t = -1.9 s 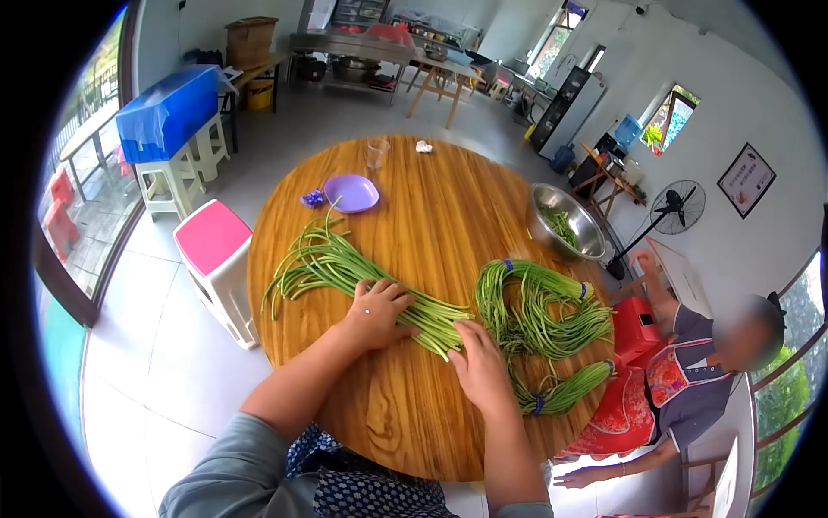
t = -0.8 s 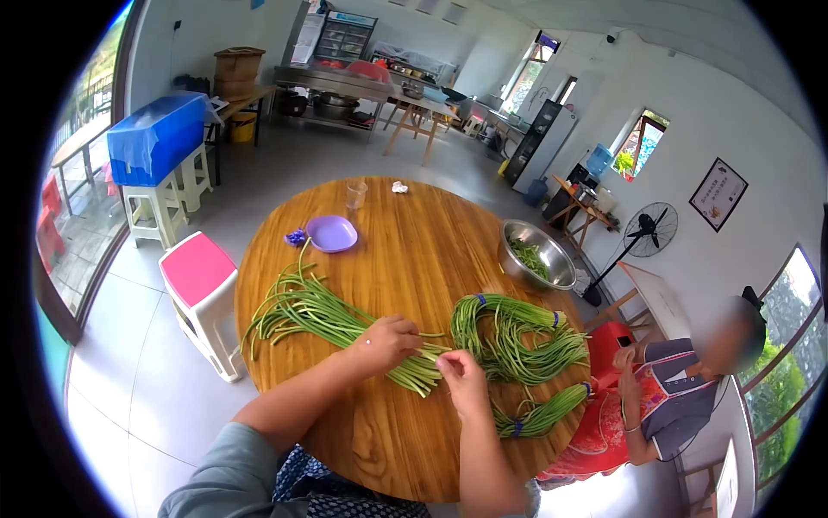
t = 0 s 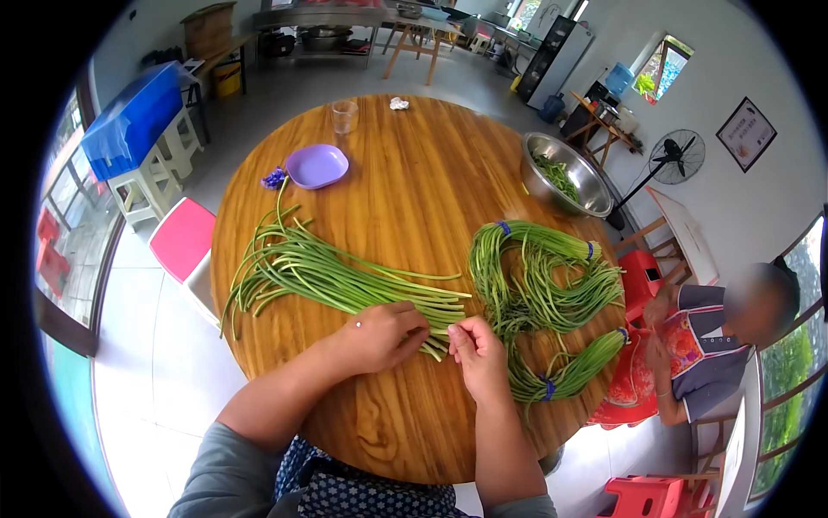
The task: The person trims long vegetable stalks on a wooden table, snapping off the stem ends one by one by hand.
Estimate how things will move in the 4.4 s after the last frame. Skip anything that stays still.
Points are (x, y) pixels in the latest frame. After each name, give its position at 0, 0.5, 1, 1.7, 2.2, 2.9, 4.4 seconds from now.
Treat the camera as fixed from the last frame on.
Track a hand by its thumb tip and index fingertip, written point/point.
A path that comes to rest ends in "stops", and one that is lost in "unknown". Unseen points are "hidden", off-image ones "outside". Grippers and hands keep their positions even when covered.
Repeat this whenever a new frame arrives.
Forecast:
handful of snapped stem pieces: (454, 334) (465, 333) (453, 346) (465, 332) (446, 359) hidden (468, 353)
left hand: (421, 338)/(423, 330) (418, 311)/(429, 299) (423, 338)/(431, 323) (423, 317)/(432, 303) (429, 341)/(437, 323) (427, 334)/(424, 325) (424, 323)/(434, 312)
right hand: (450, 327)/(451, 336) (467, 330)/(467, 329) (455, 327)/(451, 333) (477, 325)/(474, 322) (446, 329)/(443, 341) (431, 335)/(439, 339) (479, 319)/(472, 316)

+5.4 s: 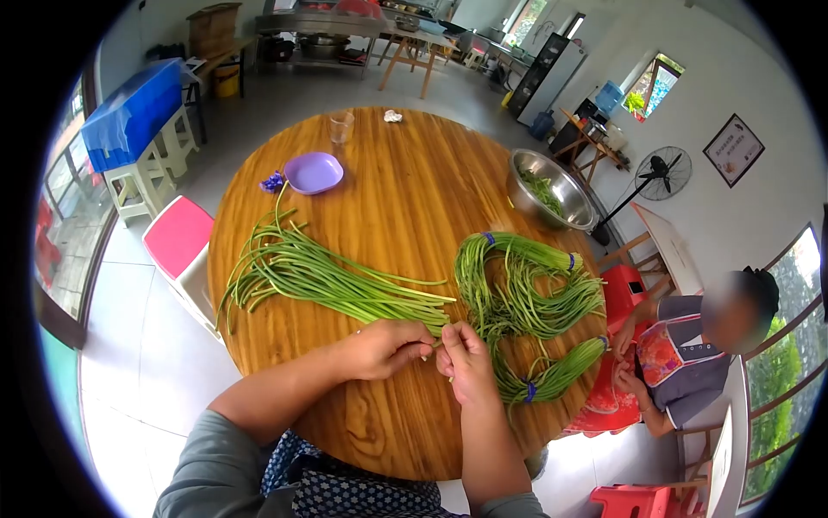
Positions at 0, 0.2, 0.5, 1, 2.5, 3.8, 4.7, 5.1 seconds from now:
loose bunch of long green stalks: (329, 280) (327, 279) (328, 278) (326, 277) (322, 279) (335, 279) (311, 274) (319, 276)
left hand: (425, 355)/(430, 350) (422, 338)/(418, 335) (405, 307)/(413, 302) (417, 347)/(421, 331) (421, 349)/(422, 340) (409, 305)/(416, 273) (393, 304)/(394, 290) (389, 307)/(389, 300)
right hand: (448, 327)/(445, 339) (423, 339)/(435, 346) (465, 326)/(456, 331) (437, 327)/(438, 337) (450, 324)/(443, 334) (464, 326)/(457, 328) (507, 252)/(500, 245) (459, 319)/(455, 309)

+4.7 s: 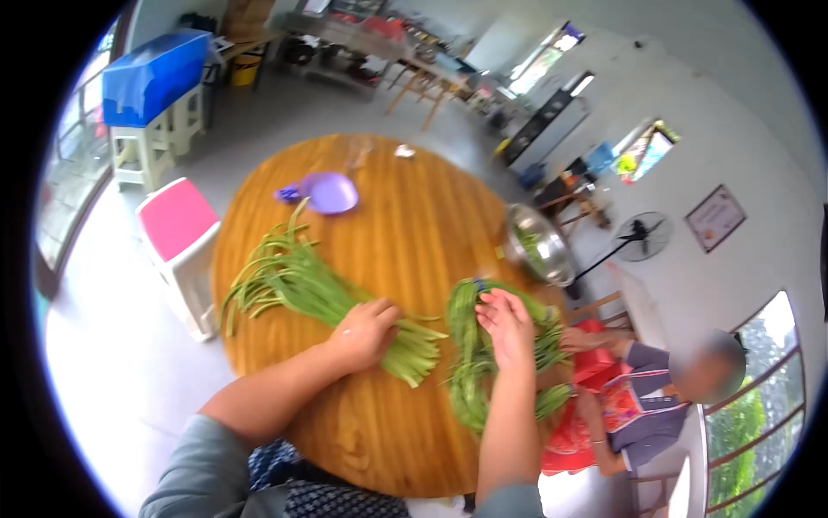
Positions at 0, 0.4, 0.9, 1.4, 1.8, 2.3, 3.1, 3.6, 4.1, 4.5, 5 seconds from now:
loose bunch of long green stalks: (323, 293) (328, 295) (355, 305) (341, 302) (337, 299) (344, 301) (321, 289) (314, 292) stops
left hand: (396, 332)/(399, 319) (389, 334)/(390, 327) (415, 364)/(415, 356) (413, 367)/(409, 362) (409, 353)/(403, 349) (418, 369)/(418, 363) (417, 369)/(417, 363) (413, 345)/(416, 337) (418, 372)/(423, 361) (415, 373)/(412, 368) (418, 353)/(423, 345)
right hand: (501, 299)/(495, 292) (454, 352)/(450, 344) (456, 356)/(447, 365) (444, 356)/(439, 366) (416, 365)/(423, 369) (449, 354)/(440, 363) (446, 356)/(440, 361) (448, 363)/(444, 360) (434, 359)/(425, 367) (433, 360)/(429, 375) (452, 357)/(446, 358)

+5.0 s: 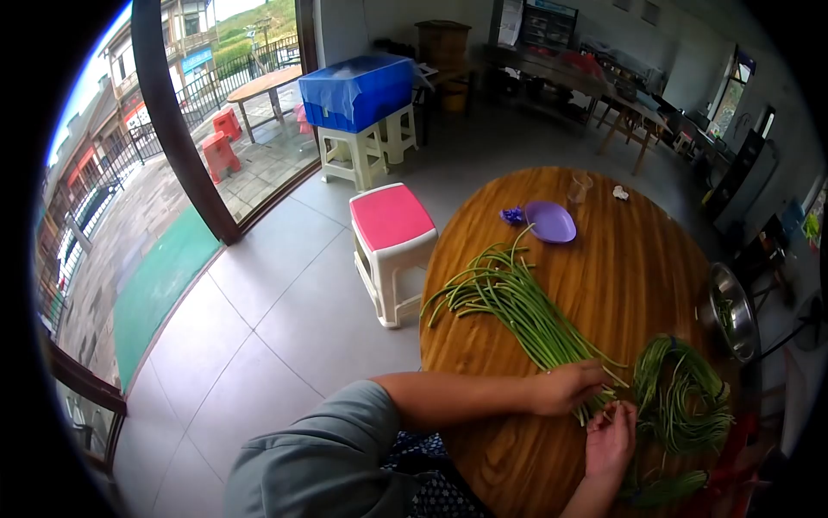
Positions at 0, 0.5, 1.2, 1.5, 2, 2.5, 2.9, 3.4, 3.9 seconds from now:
handful of snapped stem pieces: (608, 420) (592, 430) (602, 426) (606, 423) (589, 433) (592, 435) (596, 429) (588, 432) hidden
left hand: (601, 393)/(608, 387) (593, 408)/(596, 402) (588, 404)/(586, 401) (597, 391)/(601, 386) (590, 415)/(599, 404) (587, 414)/(588, 407) (596, 389)/(602, 383) (588, 412)/(600, 406) (589, 396)/(588, 394)
right hand: (628, 406)/(621, 406) (620, 403)/(600, 417) (596, 405)/(596, 415) (630, 407)/(620, 408) (618, 401)/(599, 407) (613, 402)/(600, 411) (611, 405)/(608, 407) (614, 403)/(597, 413) (585, 409)/(581, 425)

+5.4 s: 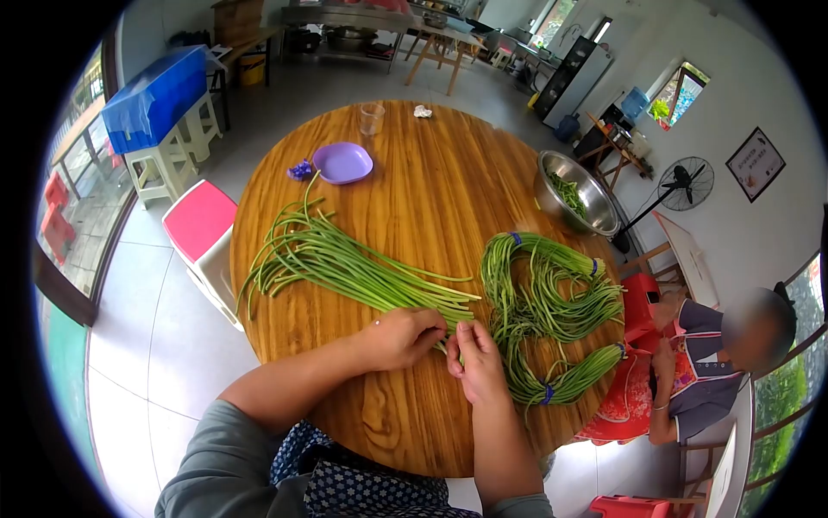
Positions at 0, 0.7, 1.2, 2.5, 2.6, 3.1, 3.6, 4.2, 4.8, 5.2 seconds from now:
handful of snapped stem pieces: (458, 359) (457, 358) (455, 357) (456, 361) (453, 361) (519, 347) hidden hidden hidden hidden
short green stem piece: hidden hidden hidden hidden hidden hidden hidden (482, 200) (478, 197) (458, 163)
left hand: (437, 337)/(440, 332) (442, 321)/(438, 316) (444, 346)/(454, 327) (449, 346)/(461, 327) (454, 347)/(463, 328) (430, 306)/(437, 293) (430, 311)/(439, 299) (428, 315)/(435, 307) (426, 329)/(442, 317) (429, 323)/(439, 315)
right hand: (462, 324)/(456, 335) (459, 339)/(464, 339) (463, 328)/(451, 336) (476, 322)/(452, 326) (477, 322)/(450, 327) (534, 326)/(520, 327) (613, 204)/(602, 216) (516, 229)/(515, 222) (483, 199)/(482, 204) (468, 177)/(471, 170)

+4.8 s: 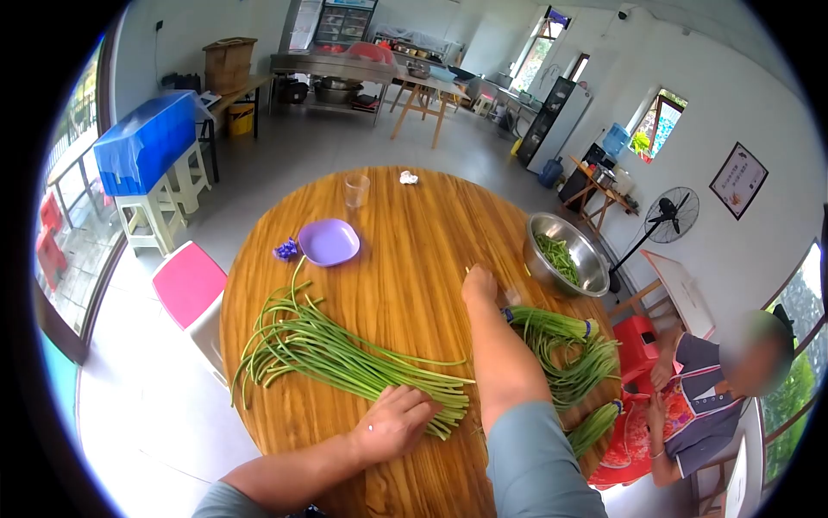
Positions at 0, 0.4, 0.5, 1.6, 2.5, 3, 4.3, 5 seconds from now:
short green stem piece: (467, 271) (446, 243) (440, 214) hidden hidden hidden hidden hidden
handful of snapped stem pieces: hidden hidden hidden hidden (465, 413) (480, 414) (451, 423) (459, 429)
left hand: (423, 420)/(438, 410) (425, 415)/(435, 408) (426, 417)/(437, 410) (424, 420)/(427, 413) (448, 420)/(449, 415) (448, 407)/(445, 402) (431, 385)/(430, 379) (439, 418)/(442, 409)
right hand: (473, 273)/(472, 277) (457, 257)/(459, 248) (452, 229)/(451, 221) (463, 416)/(466, 408) (475, 412)/(471, 406) (492, 412)/(484, 412) (462, 424)/(461, 418) (467, 412)/(466, 412)

